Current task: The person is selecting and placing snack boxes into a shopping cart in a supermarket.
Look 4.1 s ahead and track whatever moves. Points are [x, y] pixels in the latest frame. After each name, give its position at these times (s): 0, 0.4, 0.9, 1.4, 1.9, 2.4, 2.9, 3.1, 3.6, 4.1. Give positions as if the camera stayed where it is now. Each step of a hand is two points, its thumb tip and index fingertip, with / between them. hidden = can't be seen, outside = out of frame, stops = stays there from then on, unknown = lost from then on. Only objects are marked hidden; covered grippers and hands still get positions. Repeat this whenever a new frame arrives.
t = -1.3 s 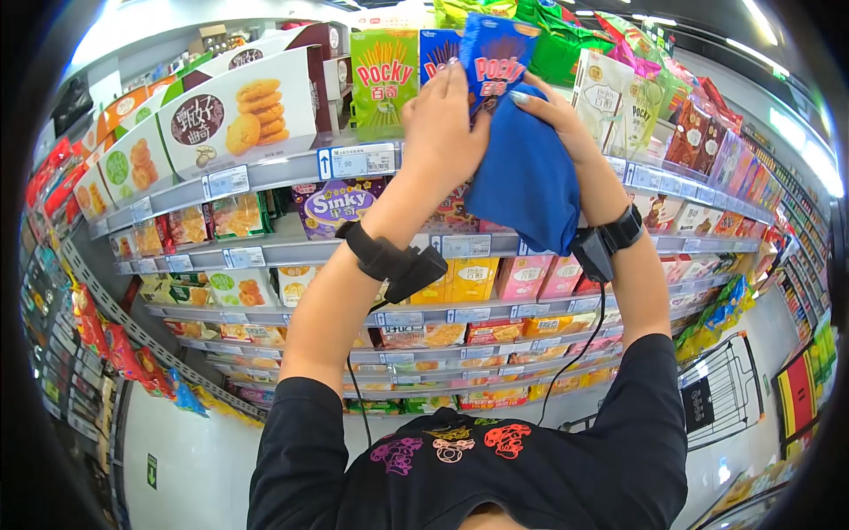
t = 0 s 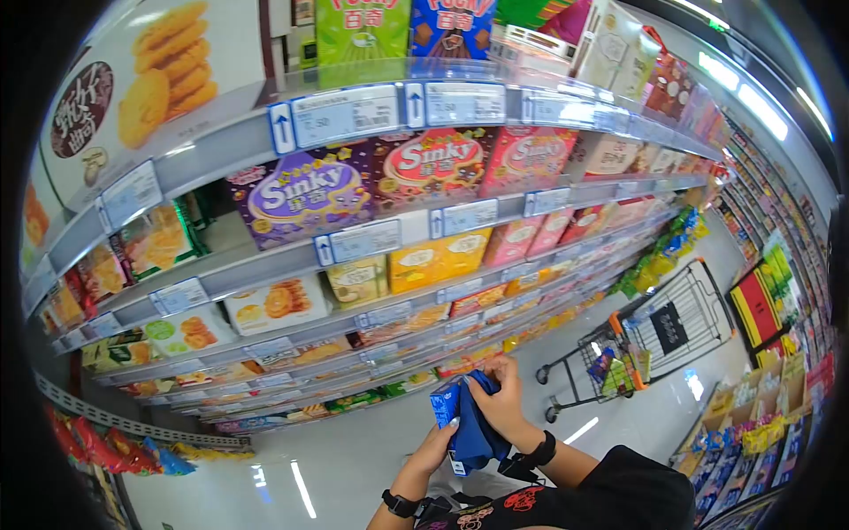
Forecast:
blue Pocky box: [450, 424] [523, 433] [649, 493] [664, 494] [678, 438] [718, 390] [727, 361] [739, 347] [731, 324] [732, 331]
dark blue cloth: [479, 424] [555, 441] [674, 493] [686, 490] [697, 428] [741, 381] [745, 355] [747, 345] stops
left hand: [456, 420]/[465, 413] [527, 424]/[537, 419] [661, 480]/[659, 476] [678, 480]/[667, 478] [689, 428]/[681, 421] [723, 396]/[722, 376] [731, 369]/[726, 352] [742, 355]/[737, 337] [735, 317]/[729, 318] [736, 319]/[730, 324]
right hand: [472, 382]/[488, 365] [548, 425]/[560, 408] [665, 505]/[690, 469] [683, 495]/[701, 467] [702, 421]/[707, 404] [738, 393]/[745, 375] [744, 367]/[747, 351] [744, 356]/[750, 339] stops

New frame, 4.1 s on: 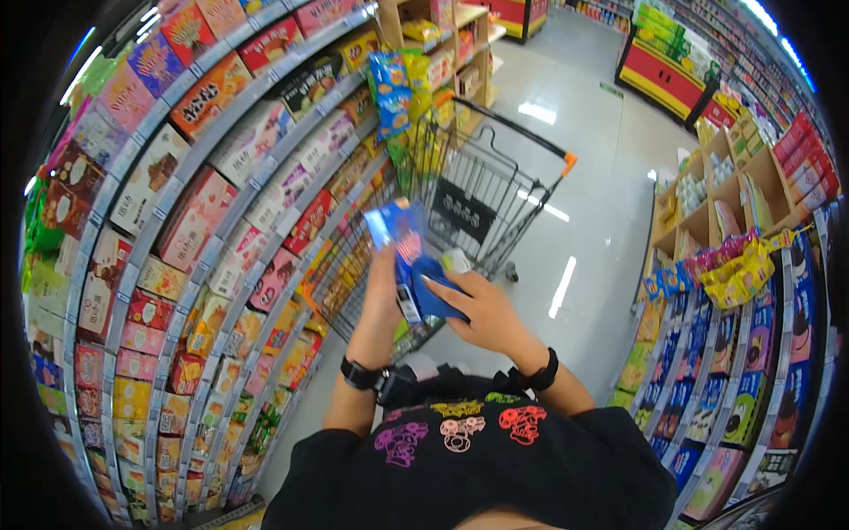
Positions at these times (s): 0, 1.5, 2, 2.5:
blue Pocky box: [402, 258] [390, 270] [444, 311] [399, 312]
dark blue cloth: [434, 289] [480, 286] [474, 314] [419, 318]
left hand: [381, 240]/[405, 238] [372, 256]/[392, 249] [428, 290]/[437, 291] [380, 296]/[391, 295]
right hand: [454, 312]/[432, 278] [482, 295]/[471, 266] [471, 296]/[463, 282] [398, 312]/[404, 284]

